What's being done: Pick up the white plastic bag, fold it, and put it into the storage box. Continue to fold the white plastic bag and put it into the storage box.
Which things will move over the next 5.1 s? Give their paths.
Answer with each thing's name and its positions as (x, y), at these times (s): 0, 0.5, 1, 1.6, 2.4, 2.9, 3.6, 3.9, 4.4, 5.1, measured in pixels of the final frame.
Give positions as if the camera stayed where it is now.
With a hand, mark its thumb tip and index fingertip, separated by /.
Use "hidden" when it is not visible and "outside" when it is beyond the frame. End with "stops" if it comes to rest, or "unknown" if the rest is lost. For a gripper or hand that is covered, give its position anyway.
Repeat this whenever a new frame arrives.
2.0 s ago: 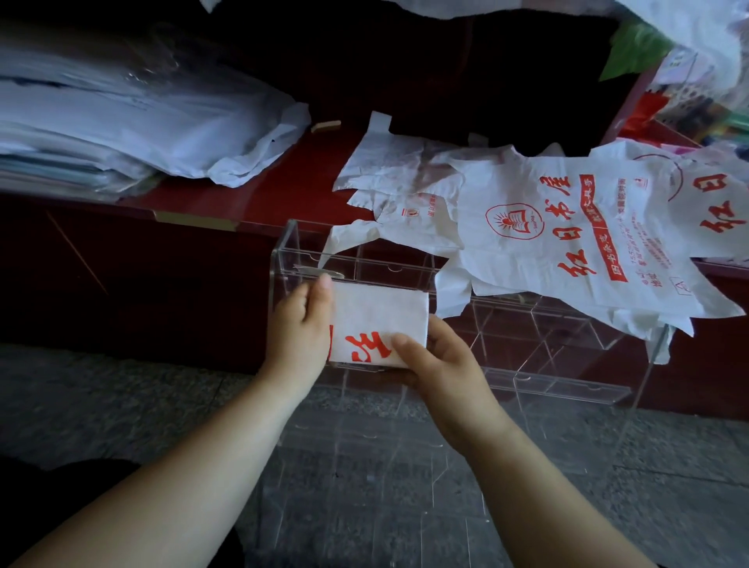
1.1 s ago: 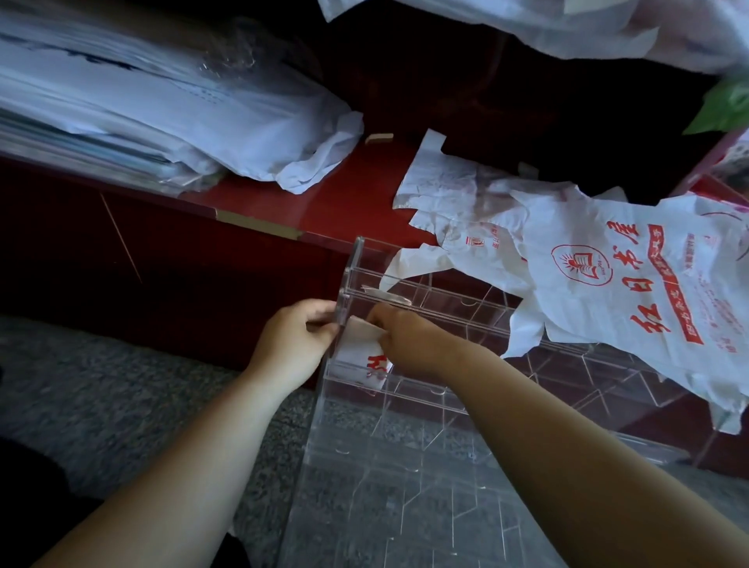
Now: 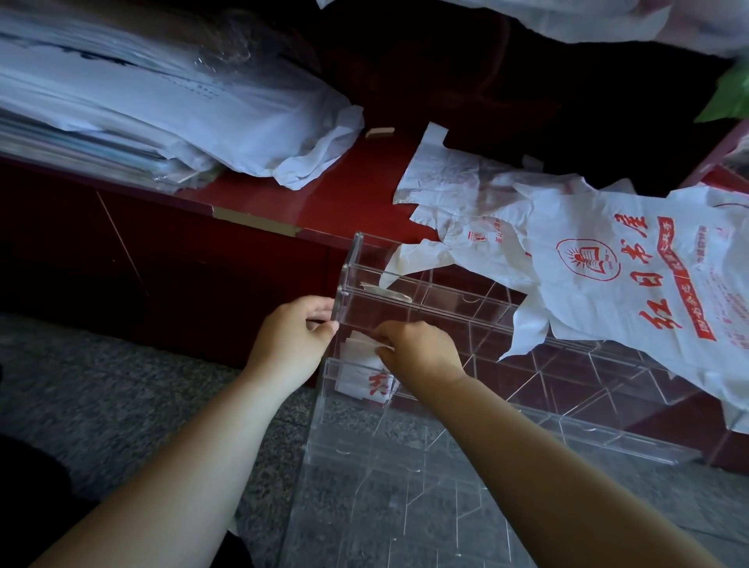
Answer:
small folded white plastic bag with red characters: (366, 369) (404, 375) stops
white plastic bag with red logo: (632, 272) (632, 272) (649, 279) (597, 345) (557, 356) (539, 362) (519, 366) (517, 397) (532, 397) (537, 387)
left hand: (331, 314)/(340, 296) (383, 300)/(374, 263) (473, 334)/(434, 306) (459, 299)/(485, 321) (475, 334)/(487, 333) (482, 315)/(492, 316) (447, 335)/(465, 345) (451, 328)/(485, 349) (461, 334)/(487, 354) (440, 289)/(474, 314)
right hand: (380, 337)/(371, 325) (497, 366)/(496, 356) (560, 311)/(552, 301) (492, 382)/(479, 380) (694, 343)/(718, 325) (732, 357)/(747, 340) (666, 413)/(656, 416) (686, 420)/(672, 429) (723, 435)/(709, 432) outside/(727, 417)

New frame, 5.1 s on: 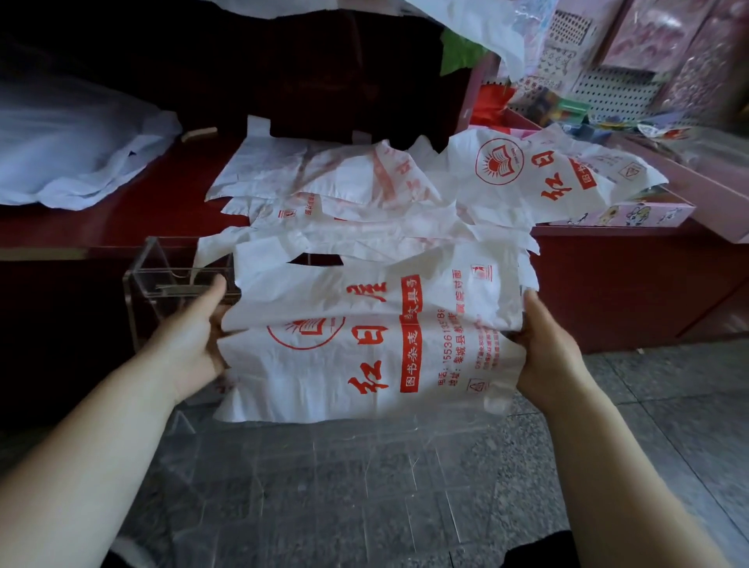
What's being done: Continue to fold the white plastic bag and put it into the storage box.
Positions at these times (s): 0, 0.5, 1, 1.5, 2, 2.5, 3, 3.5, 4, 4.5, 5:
white plastic bag with red logo: (374, 334) (367, 309) (380, 375) (335, 399) (325, 418) (322, 387) (337, 402) (334, 392) (360, 414) (370, 351) (351, 312)
left hand: (229, 269)/(269, 284) (252, 285)/(238, 296) (393, 299)/(394, 236) (330, 295)/(340, 290) (305, 311)/(306, 318) (318, 313)/(324, 318) (316, 320)/(328, 336) (322, 333)/(332, 350) (354, 356)/(311, 390) (300, 348)/(281, 386) (205, 305)/(255, 307)
right hand: (515, 285)/(482, 308) (490, 303)/(486, 271) (441, 242)/(437, 223) (466, 239)/(490, 241) (358, 319)/(369, 303) (360, 326)/(362, 325) (376, 315)/(409, 357) (399, 303)/(395, 316) (355, 317)/(373, 351) (430, 187)/(420, 208) (494, 157)/(485, 182)

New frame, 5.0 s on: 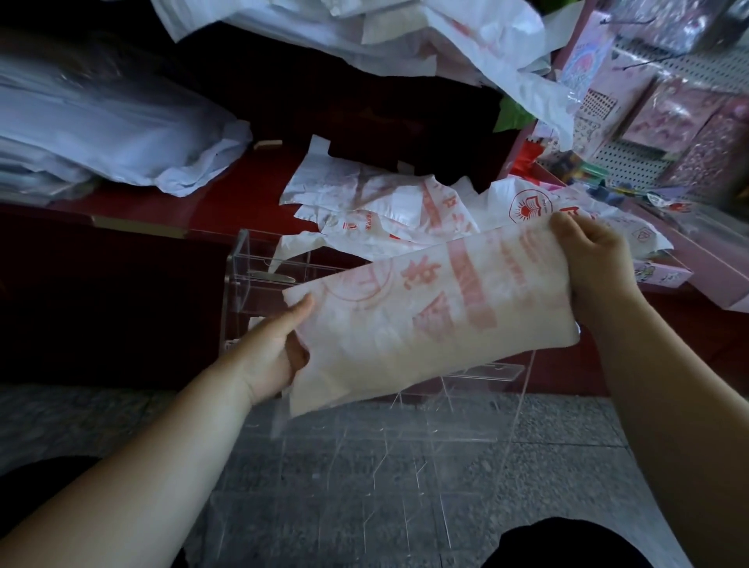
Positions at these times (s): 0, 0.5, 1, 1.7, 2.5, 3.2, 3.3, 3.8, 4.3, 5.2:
white plastic bag with red logo: (427, 314) (425, 321) (409, 351) (355, 376) (359, 359) (356, 347) (349, 342) (345, 357) (348, 344) (361, 322)
left hand: (335, 290)/(352, 299) (340, 329)/(347, 330) (322, 326)/(321, 323) (334, 317)/(333, 332) (322, 328)/(316, 337) (280, 285)/(282, 283) (285, 290)/(291, 287) (283, 319)/(303, 308) (306, 292)/(309, 311) (284, 272)/(294, 279)
right hand: (549, 212)/(542, 230) (536, 247)/(519, 257) (499, 305)/(494, 307) (326, 364)/(307, 290) (374, 339)/(394, 341) (438, 329)/(429, 330) (419, 325)/(408, 325) (364, 335)/(359, 332) (374, 321)/(381, 327) (450, 334)/(441, 341)

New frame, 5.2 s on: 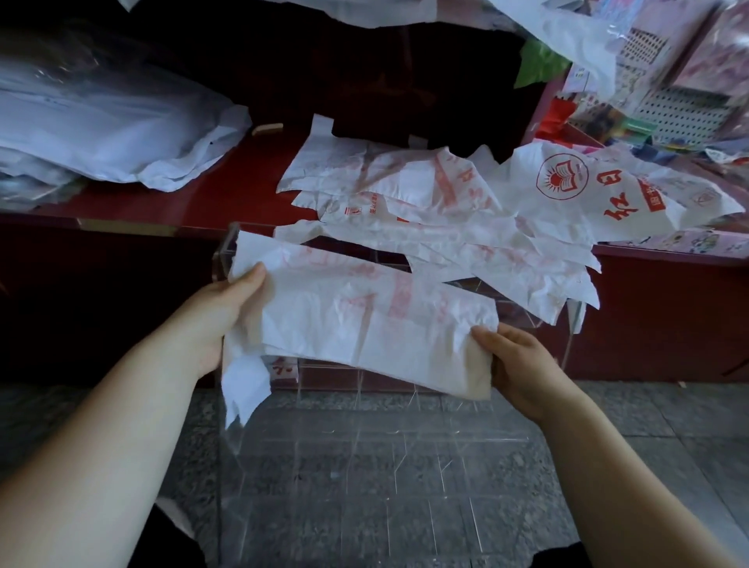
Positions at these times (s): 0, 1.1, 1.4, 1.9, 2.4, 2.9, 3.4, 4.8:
white plastic bag with red logo: (363, 319) (398, 306) (397, 339) (398, 338) (410, 381) (354, 430) (430, 356) (398, 305)
left hand: (273, 266)/(286, 274) (271, 311)/(288, 294) (263, 248)/(296, 299) (289, 321)/(298, 303) (360, 400)/(364, 344) (399, 349)/(397, 345) (408, 426)/(412, 428) (380, 343)/(394, 364)
right hand: (467, 327)/(457, 336) (516, 333)/(515, 329) (537, 306)/(510, 327) (509, 329)/(509, 323) (465, 272)/(459, 276) (354, 246)/(341, 242) (477, 177)/(469, 161) (387, 384)/(378, 396)

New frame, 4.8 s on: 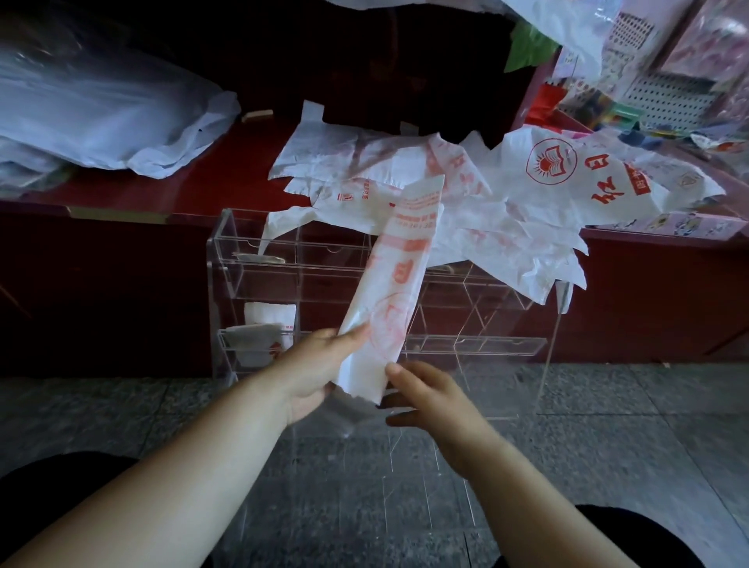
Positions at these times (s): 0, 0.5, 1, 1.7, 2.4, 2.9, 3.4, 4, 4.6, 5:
white plastic bag with red logo: (392, 287) (398, 296) (398, 300) (408, 291) (400, 295) (409, 335) (394, 323) (415, 308) (416, 307) (430, 337)
left hand: (374, 325)/(389, 344) (379, 351)/(383, 360) (381, 348)/(388, 355) (377, 362)/(390, 363) (395, 366)/(398, 357) (400, 373)/(399, 378) (387, 358)/(385, 354) (382, 353)/(403, 341) (400, 343)/(398, 338) (409, 358)/(406, 359)
right hand: (382, 364)/(374, 376) (403, 366)/(395, 371) (393, 379)/(389, 356) (395, 345)/(402, 373) (388, 367)/(408, 330) (396, 356)/(412, 327) (408, 383)/(402, 340) (407, 365)/(413, 377) (406, 355)/(408, 363) (434, 334)/(428, 312)

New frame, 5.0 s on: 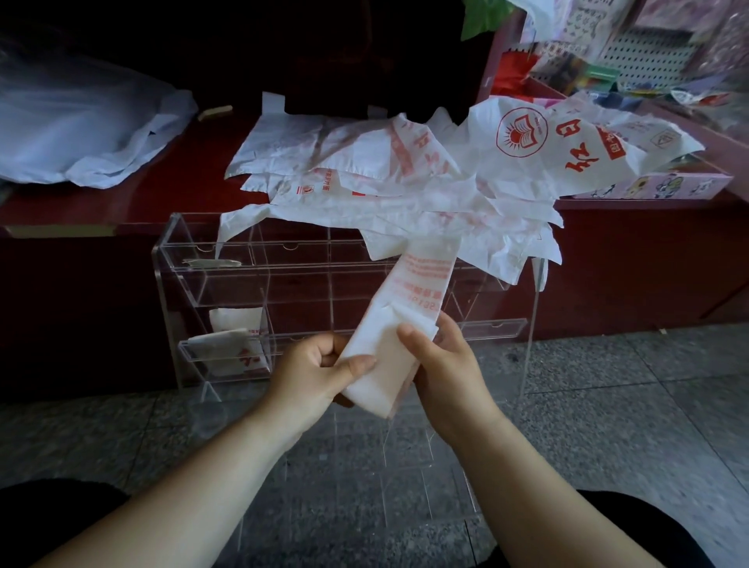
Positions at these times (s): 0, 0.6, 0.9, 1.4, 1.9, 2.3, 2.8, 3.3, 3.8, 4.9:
white plastic bag with red logo: (396, 330) (369, 356) (379, 370) (368, 353) (341, 337) (345, 336) (378, 314) (382, 362) (370, 359) (312, 311)
left hand: (375, 354)/(371, 355) (374, 339)/(372, 345) (382, 361)/(365, 380) (363, 343)/(360, 360) (340, 319)/(348, 316) (333, 311)/(353, 302) (372, 319)/(380, 321) (380, 355)/(365, 375) (354, 346)/(347, 347) (186, 319)/(220, 326)
right hand: (396, 327)/(395, 303) (385, 326)/(427, 289) (412, 296)/(404, 308) (427, 288)/(427, 269) (355, 356)/(348, 337) (356, 362)/(344, 350) (388, 329)/(389, 350) (371, 340)/(387, 306) (389, 337)/(390, 328) (335, 298)/(326, 306)

